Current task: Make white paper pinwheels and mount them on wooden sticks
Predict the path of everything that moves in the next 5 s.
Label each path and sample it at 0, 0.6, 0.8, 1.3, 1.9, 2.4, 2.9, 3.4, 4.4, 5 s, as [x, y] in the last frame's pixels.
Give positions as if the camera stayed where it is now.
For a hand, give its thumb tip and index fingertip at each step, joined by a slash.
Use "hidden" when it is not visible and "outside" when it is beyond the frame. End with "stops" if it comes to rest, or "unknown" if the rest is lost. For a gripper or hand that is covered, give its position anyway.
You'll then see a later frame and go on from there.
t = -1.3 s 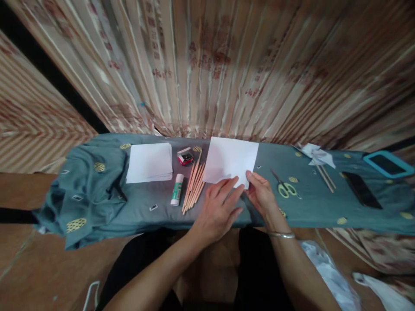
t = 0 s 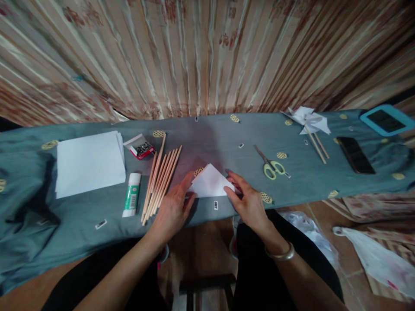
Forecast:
white square sheet of paper: [210, 182] [208, 179] [208, 179] [208, 179] [212, 183] [212, 185] [224, 176] [215, 182] [215, 188] [212, 186]
left hand: [194, 194]/[193, 172] [214, 215]/[216, 194] [214, 217]/[216, 194] [214, 218]/[214, 194] [206, 219]/[206, 196] [188, 210]/[188, 197] [207, 202]/[215, 183] [214, 202]/[218, 201] [199, 204]/[202, 201] [194, 203]/[199, 186]
right hand: [227, 188]/[228, 173] [227, 188]/[222, 179] [227, 189]/[222, 180] [226, 188]/[222, 179] [234, 191]/[235, 174] [241, 194]/[239, 184] [249, 189]/[247, 190] [234, 208]/[228, 205] [236, 192]/[232, 186] [230, 183]/[229, 173]

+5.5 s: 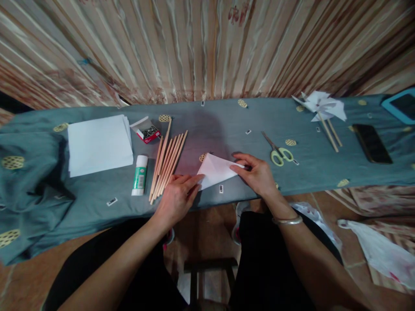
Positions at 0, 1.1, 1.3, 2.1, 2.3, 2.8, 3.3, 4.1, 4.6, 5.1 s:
white square sheet of paper: [216, 171] [212, 167] [213, 166] [214, 165] [214, 165] [216, 169] [216, 174] [246, 202] [247, 174] [212, 131]
left hand: [199, 185]/[203, 177] [227, 200]/[224, 176] [227, 202]/[223, 176] [227, 206]/[223, 177] [226, 206]/[223, 177] [219, 204]/[220, 179] [190, 223]/[189, 200] [211, 198]/[192, 164] [236, 180]/[228, 186] [214, 150]/[209, 146]
right hand: [231, 166]/[232, 157] [230, 166]/[231, 156] [231, 166]/[231, 156] [228, 170]/[236, 151] [229, 175]/[238, 154] [245, 170]/[253, 152] [254, 168]/[252, 153] [254, 174]/[252, 172] [273, 153]/[267, 146] [276, 156]/[276, 151]

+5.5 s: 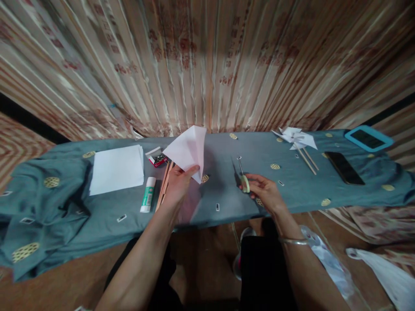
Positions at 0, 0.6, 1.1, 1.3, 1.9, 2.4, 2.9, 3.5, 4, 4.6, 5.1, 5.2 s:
white square sheet of paper: [189, 151] [184, 144] [199, 146] [200, 147] [201, 148] [201, 147] [202, 147] [204, 146] [206, 147] [205, 151] [209, 152] [209, 152]
green-handled scissors: [241, 179] [214, 202] [217, 195] [217, 194] stops
left hand: [200, 166]/[196, 162] [197, 162]/[194, 159] [208, 165]/[204, 162] [209, 166]/[205, 163] [209, 168]/[204, 161] [208, 168]/[204, 163] [208, 168]/[204, 163] [209, 169]/[205, 165] [211, 170]/[206, 166] [209, 166]/[206, 164] [211, 168]/[207, 169] [212, 168]/[207, 169]
right hand: [243, 182]/[243, 176] [211, 213]/[205, 198] [216, 200]/[208, 193] [216, 199]/[208, 192] [215, 198]/[208, 192] stops

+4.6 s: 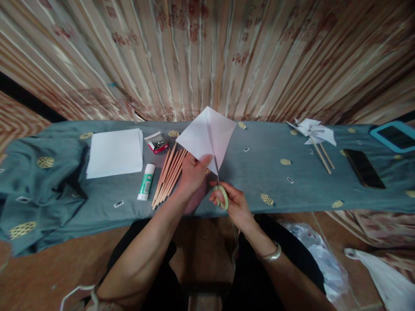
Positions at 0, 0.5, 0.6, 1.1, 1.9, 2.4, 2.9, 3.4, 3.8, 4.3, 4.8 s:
white square sheet of paper: [208, 138] [213, 140] [214, 140] [215, 142] [218, 145] [220, 146] [220, 145] [219, 145] [221, 146] stops
left hand: [212, 156]/[208, 154] [215, 159]/[209, 159] [215, 159]/[209, 159] [216, 161]/[212, 159] [218, 163]/[214, 163] stops
right hand: [214, 190]/[209, 186] [215, 189]/[210, 184] [215, 189]/[211, 184] [217, 188]/[213, 186] [219, 186]/[216, 187] [220, 185]/[217, 188] [221, 185]/[218, 189] [221, 186]/[220, 190] [223, 185]/[221, 192] stops

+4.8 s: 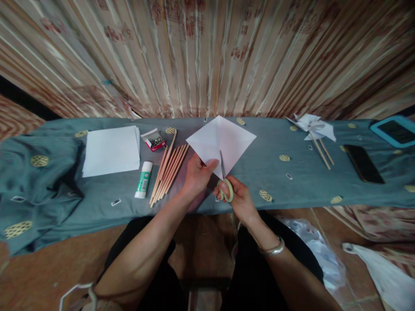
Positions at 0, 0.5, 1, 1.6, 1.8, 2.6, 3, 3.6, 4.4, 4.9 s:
white square sheet of paper: [220, 144] [197, 133] [235, 169] [222, 152] [205, 140] [214, 143] [214, 143] [215, 144] [213, 141] [213, 140]
green-handled scissors: [224, 180] [241, 189] [267, 169] [257, 167] [243, 187] [231, 196] stops
left hand: [217, 162]/[213, 157] [200, 154]/[199, 150] [221, 174]/[219, 173] [210, 152]/[206, 150] [196, 140]/[191, 141] [204, 144]/[199, 141] [205, 144]/[199, 142] [205, 145]/[198, 143] [204, 143]/[199, 140] [203, 141]/[198, 139]
right hand: [219, 182]/[221, 189] [242, 192]/[231, 189] [258, 169]/[257, 170] [250, 168]/[246, 169] [247, 189]/[230, 185] [234, 206]/[218, 200] [234, 207]/[219, 200] [232, 208]/[218, 200] [227, 206]/[219, 199] [225, 205]/[219, 199]

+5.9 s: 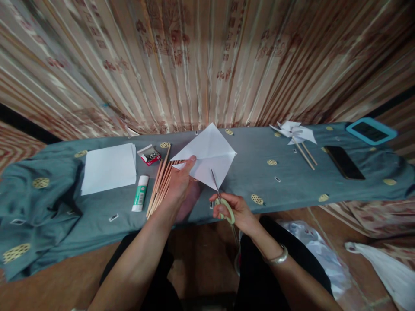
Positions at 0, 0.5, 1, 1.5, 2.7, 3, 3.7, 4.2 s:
white square sheet of paper: [209, 156] [207, 156] [211, 157] [213, 159] [216, 161] [216, 161] [201, 153] [217, 187]
green-handled scissors: [221, 200] [220, 200] [222, 198] [222, 197] [222, 196] [222, 197] [223, 204] [258, 179]
left hand: [197, 157]/[195, 155] [196, 156]/[194, 154] [201, 158]/[197, 157] [202, 158]/[199, 157] [204, 159]/[201, 158] [204, 159]/[201, 158] [192, 154]/[188, 153] [209, 179]/[208, 175]
right hand: [216, 206]/[211, 202] [214, 207]/[211, 202] [215, 203]/[211, 198] [215, 201]/[212, 197] [216, 201]/[214, 201] [216, 201]/[215, 202] [222, 213]/[216, 210] [244, 190]/[247, 178]

